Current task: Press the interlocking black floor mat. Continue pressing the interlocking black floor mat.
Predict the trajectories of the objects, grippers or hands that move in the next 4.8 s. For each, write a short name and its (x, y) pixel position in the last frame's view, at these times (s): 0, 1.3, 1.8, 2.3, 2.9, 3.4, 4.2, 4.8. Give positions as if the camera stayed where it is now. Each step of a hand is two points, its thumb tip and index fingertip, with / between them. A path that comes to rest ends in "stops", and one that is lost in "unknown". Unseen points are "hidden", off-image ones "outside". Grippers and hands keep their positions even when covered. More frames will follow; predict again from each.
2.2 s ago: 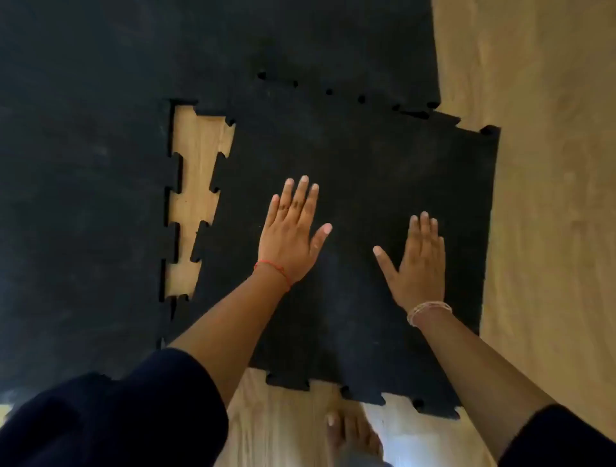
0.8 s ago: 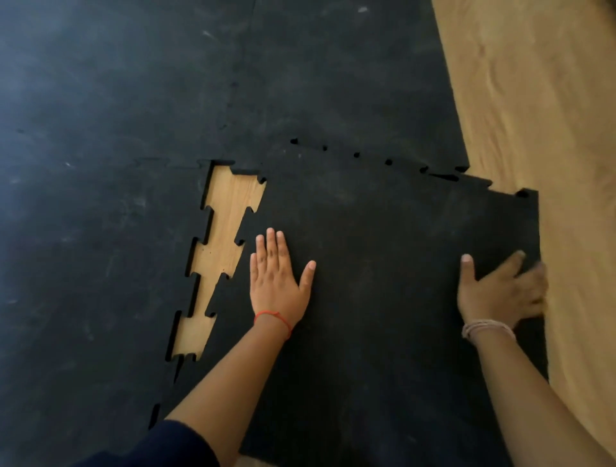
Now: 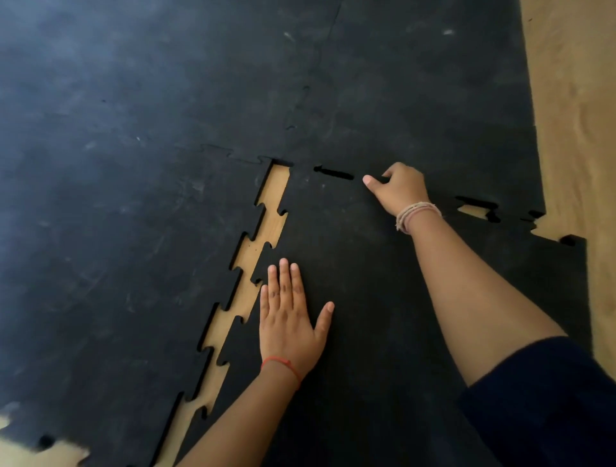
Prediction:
black interlocking floor mat tile: (409, 342) hidden hidden hidden hidden (361, 319) (370, 322) (368, 306)

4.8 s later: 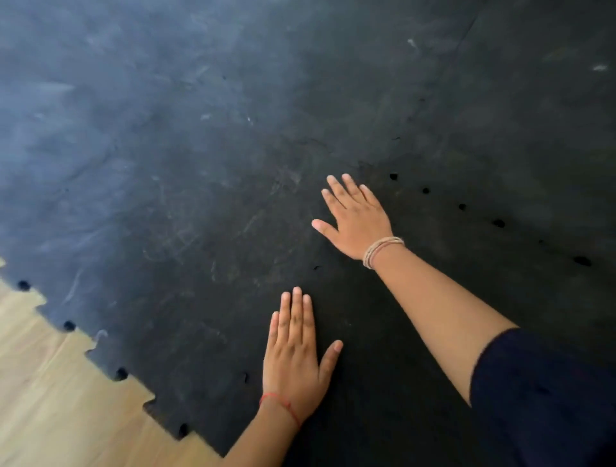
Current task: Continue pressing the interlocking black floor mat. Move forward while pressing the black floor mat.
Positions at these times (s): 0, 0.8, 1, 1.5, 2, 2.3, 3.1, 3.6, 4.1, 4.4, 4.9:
left hand: (335, 334)/(301, 299) (281, 399)/(223, 374) (282, 396)/(224, 376) (268, 419)/(219, 394) (315, 338)/(293, 300) (325, 281)/(308, 253) (361, 235)/(347, 203) (400, 199)/(384, 166) (393, 191)/(393, 161) stops
right hand: (317, 219)/(326, 185) (320, 218)/(348, 211) (303, 223)/(333, 214) (271, 394)/(300, 330) (314, 289)/(340, 251) (340, 252)/(364, 218) (383, 236)/(415, 217) (386, 241)/(416, 231) (418, 206)/(450, 184) (416, 207)/(446, 185) (403, 226)/(443, 190)

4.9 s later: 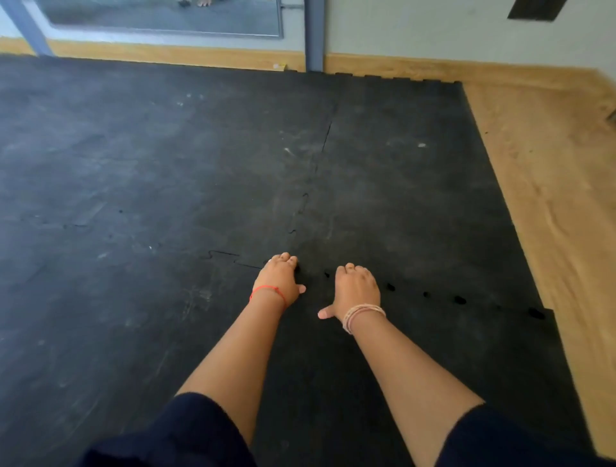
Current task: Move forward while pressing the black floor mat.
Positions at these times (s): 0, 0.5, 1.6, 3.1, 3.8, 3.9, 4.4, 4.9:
left hand: (303, 282)/(296, 256) (302, 285)/(291, 258) (306, 293)/(290, 267) (448, 333)/(432, 290) (503, 335)/(488, 296) (509, 337)/(485, 294) (506, 335)/(489, 295) (512, 346)/(499, 303)
right hand: (317, 311)/(341, 268) (311, 304)/(341, 281) (327, 307)/(350, 269) (446, 357)/(488, 350) (497, 359)/(547, 339) (491, 353)/(536, 343) (505, 353)/(550, 328) (500, 330)/(541, 307)

